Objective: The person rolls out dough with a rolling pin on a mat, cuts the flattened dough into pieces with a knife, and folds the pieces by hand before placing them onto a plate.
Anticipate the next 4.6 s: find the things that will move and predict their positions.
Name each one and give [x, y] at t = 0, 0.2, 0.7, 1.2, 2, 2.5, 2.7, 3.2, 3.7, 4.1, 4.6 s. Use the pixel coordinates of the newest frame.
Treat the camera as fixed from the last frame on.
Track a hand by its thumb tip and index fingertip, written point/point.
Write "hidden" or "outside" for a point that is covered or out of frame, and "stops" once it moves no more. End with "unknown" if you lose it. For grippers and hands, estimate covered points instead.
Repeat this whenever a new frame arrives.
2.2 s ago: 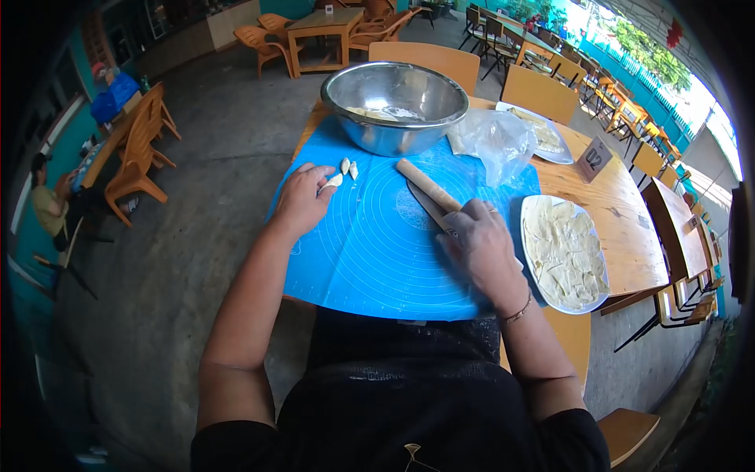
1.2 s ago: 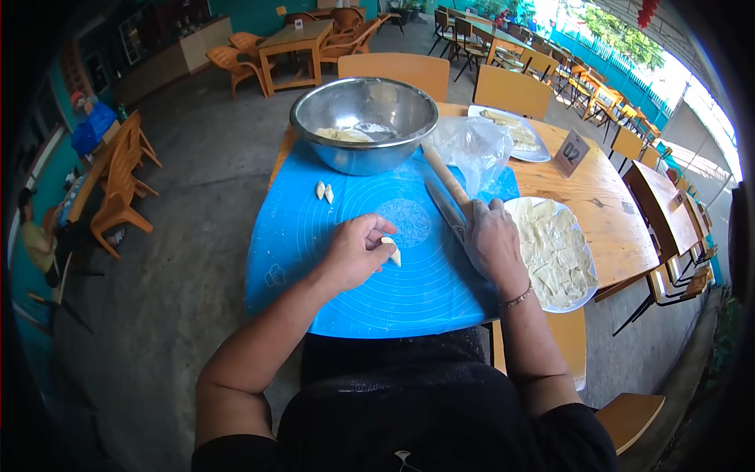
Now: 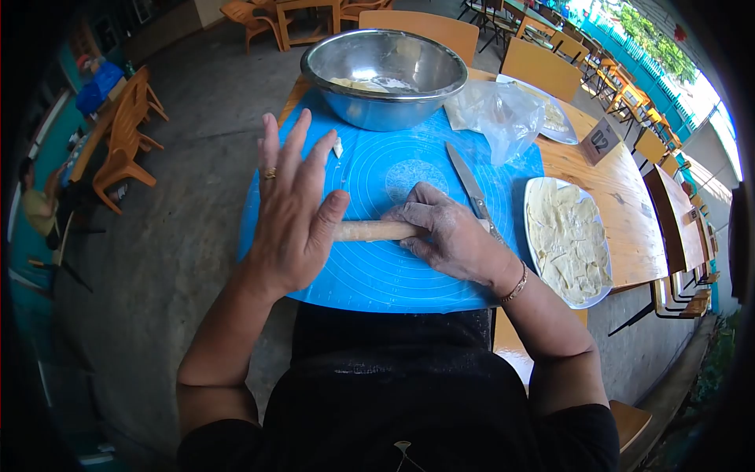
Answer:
wooden rolling pin: [380, 230] [381, 232] [376, 229] [371, 218] [366, 207] [372, 208] [369, 215] [369, 222] [361, 235] [358, 243] [364, 274]
left hand: [349, 193]/[328, 132] [368, 219]/[332, 159] [362, 207]/[327, 161] unknown
right hand: [409, 241]/[388, 213] [407, 243]/[394, 208] [378, 195]/[396, 162] [368, 175]/[394, 146] [368, 156]/[395, 140] [383, 164]/[403, 149] [381, 177]/[410, 143] unknown

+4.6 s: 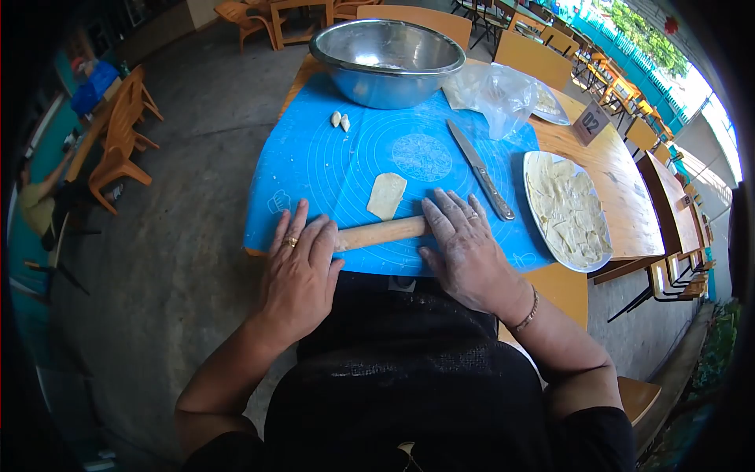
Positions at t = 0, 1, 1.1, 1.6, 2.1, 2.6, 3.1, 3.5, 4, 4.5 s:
wooden rolling pin: [377, 232] [372, 189] [371, 193] [372, 208] [387, 226] [399, 205] [380, 186] [379, 194] [383, 212] [397, 236]
left hand: [340, 261]/[327, 215] [371, 180]/[320, 146] [370, 179]/[320, 148] [389, 232]/[339, 162] [404, 286]/[366, 207] [347, 235]/[376, 203] [360, 184]/[339, 149] [380, 191]/[330, 154] [396, 242]/[346, 169] [359, 257]/[370, 218]

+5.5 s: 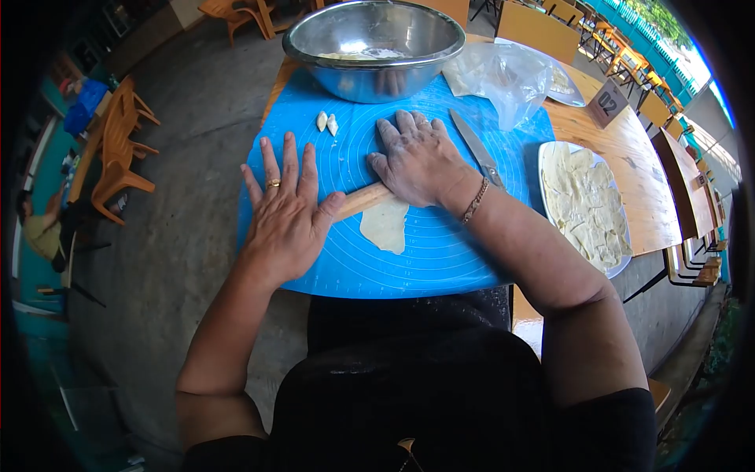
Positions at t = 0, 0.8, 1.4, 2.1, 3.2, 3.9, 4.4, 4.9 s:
wooden rolling pin: [357, 201] [357, 185] [379, 237] [374, 194] [382, 156] [370, 218] [368, 175] [369, 176]
left hand: [337, 190]/[303, 139] [336, 204]/[326, 190] [355, 255]/[356, 228] [354, 155]/[341, 137] [364, 171]/[356, 148] [375, 223]/[345, 147] [350, 115]/[327, 87] [345, 190]/[340, 170]
right hand: [373, 154]/[393, 123] [399, 153]/[397, 138] [446, 249]/[441, 197] [407, 161]/[435, 123] [440, 168]/[444, 150] [401, 215]/[417, 166] [404, 138]/[428, 118] [424, 183]/[428, 171]

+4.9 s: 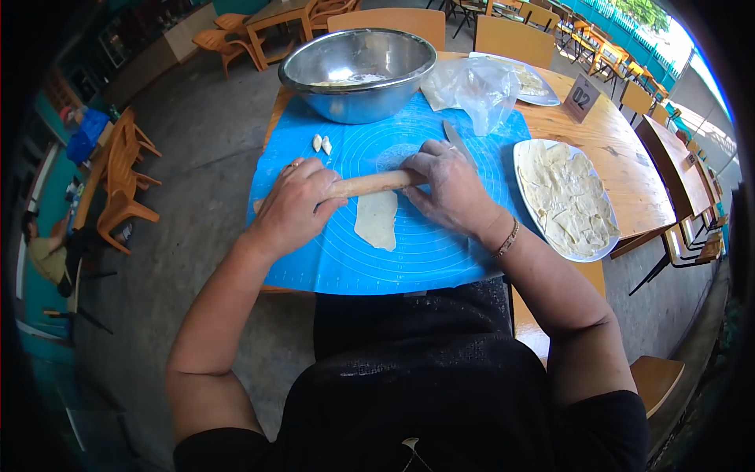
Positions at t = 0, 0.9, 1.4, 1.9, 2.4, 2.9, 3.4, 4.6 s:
wooden rolling pin: [360, 185] [358, 220] [352, 251] [360, 228] [357, 241] [352, 255] [355, 253] [346, 212]
left hand: [340, 199]/[335, 181] [343, 185]/[304, 166] [351, 259]/[301, 207] [349, 203]/[300, 173] [349, 233]/[308, 194] [344, 257]/[304, 197] [341, 241]/[304, 194] [325, 198]/[280, 161]
right hand: [409, 187]/[411, 177] [375, 185]/[397, 144] [384, 233]/[407, 174] [377, 184]/[402, 143] [381, 202]/[402, 157] [373, 240]/[395, 180] [373, 242]/[392, 183] [364, 163]/[382, 138]

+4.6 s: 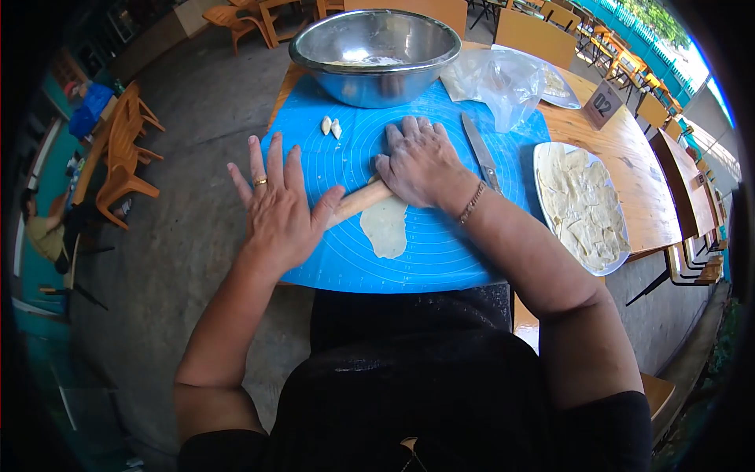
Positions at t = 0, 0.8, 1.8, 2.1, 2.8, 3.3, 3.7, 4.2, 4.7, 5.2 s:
wooden rolling pin: [354, 203] [372, 221] [345, 201] [367, 196] [353, 203] [363, 204] [276, 225] [306, 230] stops
kitchen knife: [486, 163] [486, 163] [486, 163] [486, 163] [486, 163] [486, 163] [486, 163] [488, 168] [503, 175] [438, 248]
left hand: [332, 186]/[285, 144] [358, 249]/[343, 228] [345, 239]/[316, 195] [345, 230]/[335, 205] [330, 199]/[296, 153] [344, 234]/[325, 222] [284, 234]/[267, 235] [323, 215]/[292, 184] [369, 216]/[370, 191] [368, 222]/[381, 156]
right hand: [377, 152]/[397, 126] [435, 178]/[419, 159] [400, 154]/[390, 138] [438, 153]/[416, 140] [372, 167]/[398, 120] [423, 124]/[417, 118] [508, 198]/[506, 189] [509, 210]/[513, 194] [519, 202]/[521, 186] [470, 294]/[464, 244]

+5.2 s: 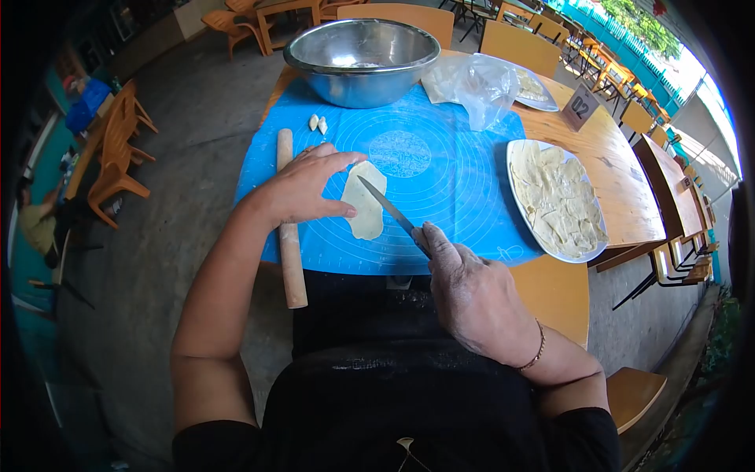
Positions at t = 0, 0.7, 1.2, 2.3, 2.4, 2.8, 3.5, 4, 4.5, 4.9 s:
kitchen knife: [413, 231] [396, 222] [442, 258] [440, 165] [444, 176] stops
piece of pale dough: [365, 201] [365, 201] [365, 201] [365, 201] [365, 201] [365, 201] [365, 201] [364, 218] [400, 228] [400, 250]
cut half of flattened dough: hidden hidden [370, 182] [375, 189] [377, 192] [394, 171] [578, 184] [588, 198] hidden hidden
left hand: [347, 208]/[362, 148] [346, 216]/[365, 164] [344, 216]/[364, 165] [378, 185]/[376, 177] [380, 181]/[380, 173] [401, 145]/[407, 129] [341, 195]/[338, 181] [340, 186]/[335, 183] [378, 202]/[373, 199] [373, 200]/[372, 196]
right hand: [443, 270]/[434, 220] [425, 253]/[409, 205] [476, 295]/[459, 247] [422, 194]/[426, 164] [406, 197]/[412, 158] [403, 181]/[386, 177] [584, 176]/[583, 179] [600, 197]/[607, 191] [528, 201]/[526, 183] [414, 258]/[379, 232]

